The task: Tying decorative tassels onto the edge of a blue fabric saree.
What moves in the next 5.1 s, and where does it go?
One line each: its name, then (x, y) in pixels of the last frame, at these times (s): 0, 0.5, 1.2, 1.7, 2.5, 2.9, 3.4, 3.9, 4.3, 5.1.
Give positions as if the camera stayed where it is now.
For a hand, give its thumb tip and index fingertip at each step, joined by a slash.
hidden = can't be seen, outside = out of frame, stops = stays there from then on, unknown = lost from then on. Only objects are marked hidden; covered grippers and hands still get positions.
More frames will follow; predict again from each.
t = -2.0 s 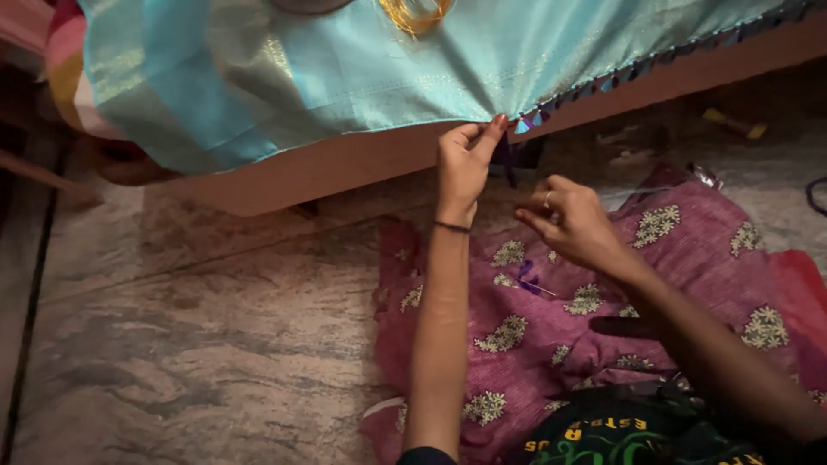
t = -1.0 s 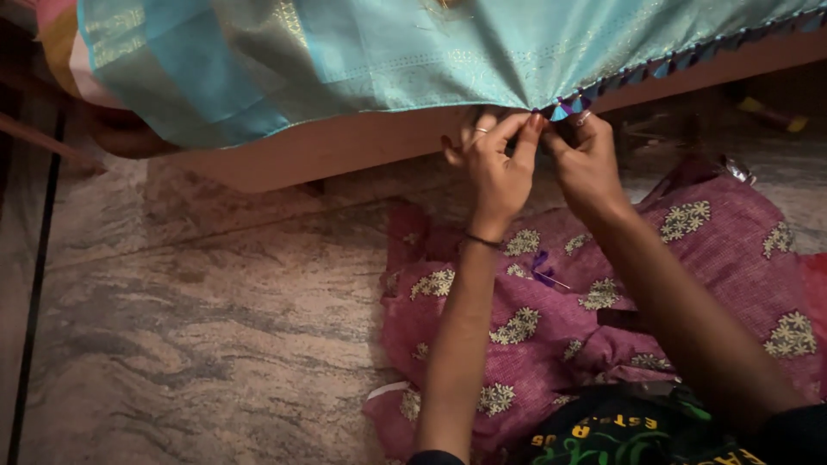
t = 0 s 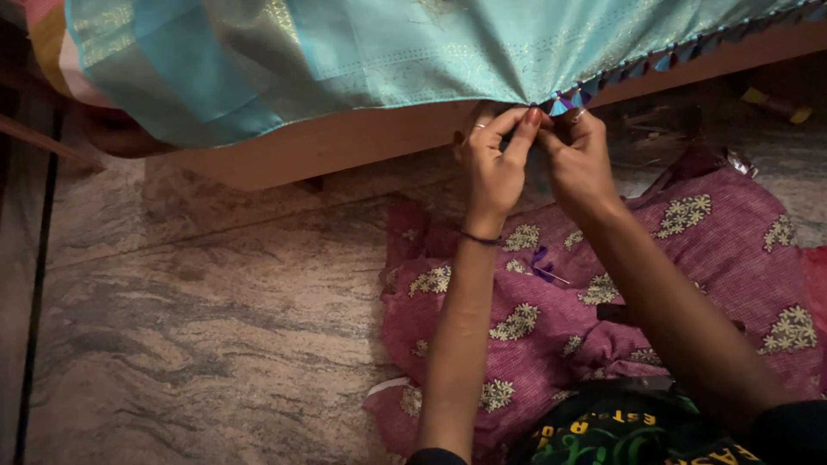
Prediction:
light blue thread bundle: hidden hidden (524, 179) (534, 149) hidden hidden hidden hidden hidden hidden
left hand: (534, 113)/(539, 118) (536, 111)/(544, 121) (533, 118)/(548, 128) (531, 114)/(537, 122) (524, 122)/(527, 107) (520, 124)/(529, 108) (518, 121)/(528, 98) (543, 122)/(554, 110) (539, 112)/(555, 86) (521, 116)/(536, 97)
right hand: (533, 124)/(530, 115) (533, 122)/(532, 125) (530, 127)/(529, 126) (548, 116)/(546, 103) (530, 101)/(532, 93) (536, 70)/(515, 53) (526, 96)/(502, 83) (572, 53)/(577, 31) (584, 41)/(577, 39) (590, 27)/(592, 16)

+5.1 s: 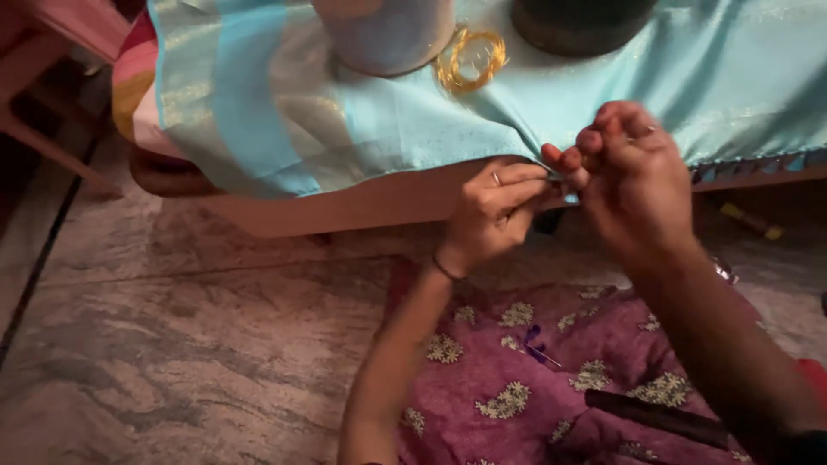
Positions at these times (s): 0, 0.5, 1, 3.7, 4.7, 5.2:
left hand: (534, 198)/(549, 184) (540, 197)/(552, 181) (548, 182)/(559, 172) (505, 176)/(523, 170) (516, 175)/(530, 177) (516, 177)/(519, 174)
right hand: (598, 136)/(600, 129) (596, 131)/(601, 128) (603, 121)/(605, 115) (598, 82)/(574, 87) unknown

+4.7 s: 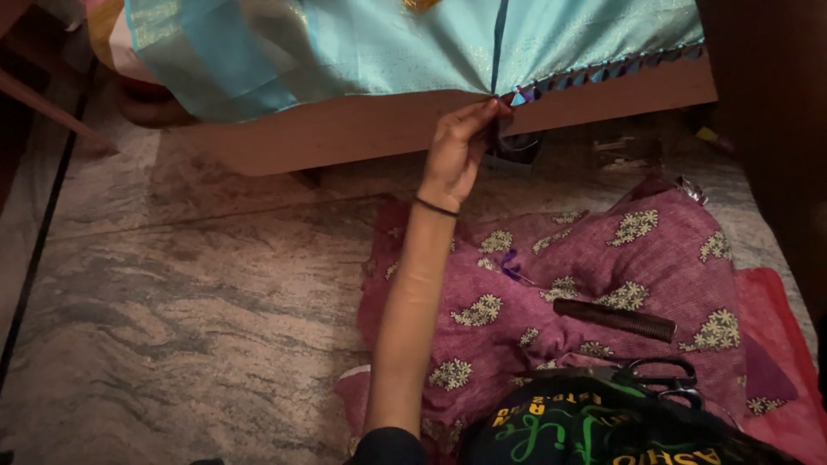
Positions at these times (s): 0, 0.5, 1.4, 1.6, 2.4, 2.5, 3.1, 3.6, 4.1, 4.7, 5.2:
light blue thread bundle: (498, 58) (492, 55) (491, 136) (499, 126) (517, 136) (523, 133) (546, 90) (549, 93) (527, 139) (516, 143) (508, 141)
left hand: (490, 107)/(505, 109) (491, 110)/(495, 108) (491, 122)/(500, 112) (498, 121)/(508, 110) (494, 115)/(506, 106) (483, 117)/(498, 108) (474, 111)/(482, 114) (513, 110)/(523, 104) (512, 111)/(515, 112) (504, 113)/(518, 108) (505, 125)/(519, 118)

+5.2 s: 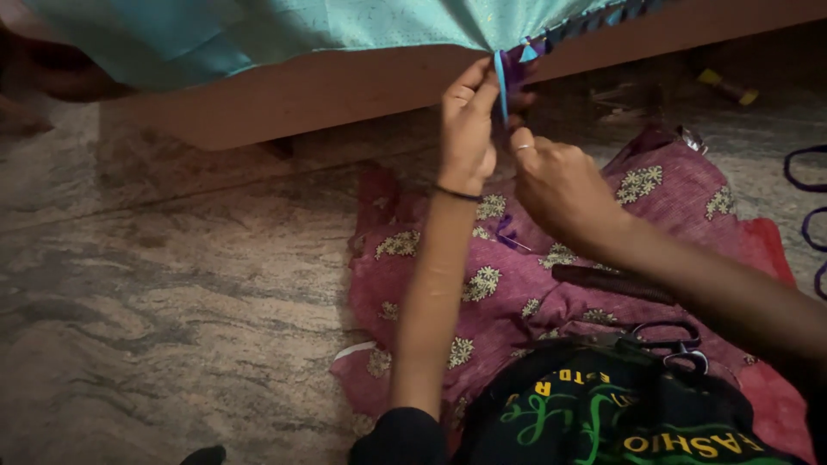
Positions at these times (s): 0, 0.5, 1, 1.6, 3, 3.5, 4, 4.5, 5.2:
light blue thread bundle: (501, 90) (503, 78) (497, 79) (516, 107) (506, 90) (512, 87) (501, 104) (508, 116) (500, 124)
dark brown comb: (611, 284) (611, 284) (611, 284) (611, 284) (611, 284) (611, 284) (611, 284) (620, 291) (628, 87)
left hand: (497, 71)/(512, 62) (497, 73)/(510, 71) (485, 50)/(498, 62) (489, 60)/(501, 60) (512, 80)/(519, 68) (488, 65)/(503, 66) (518, 69)/(524, 77) (506, 66)/(515, 78) (491, 77)/(505, 78)
right hand: (531, 159)/(529, 151) (526, 53)/(519, 57) (501, 80)/(493, 85) (523, 166)/(521, 146) (536, 71)/(529, 73) (521, 88)/(510, 93) (560, 217)/(570, 198) (577, 286)/(573, 274) (587, 130)/(552, 118)

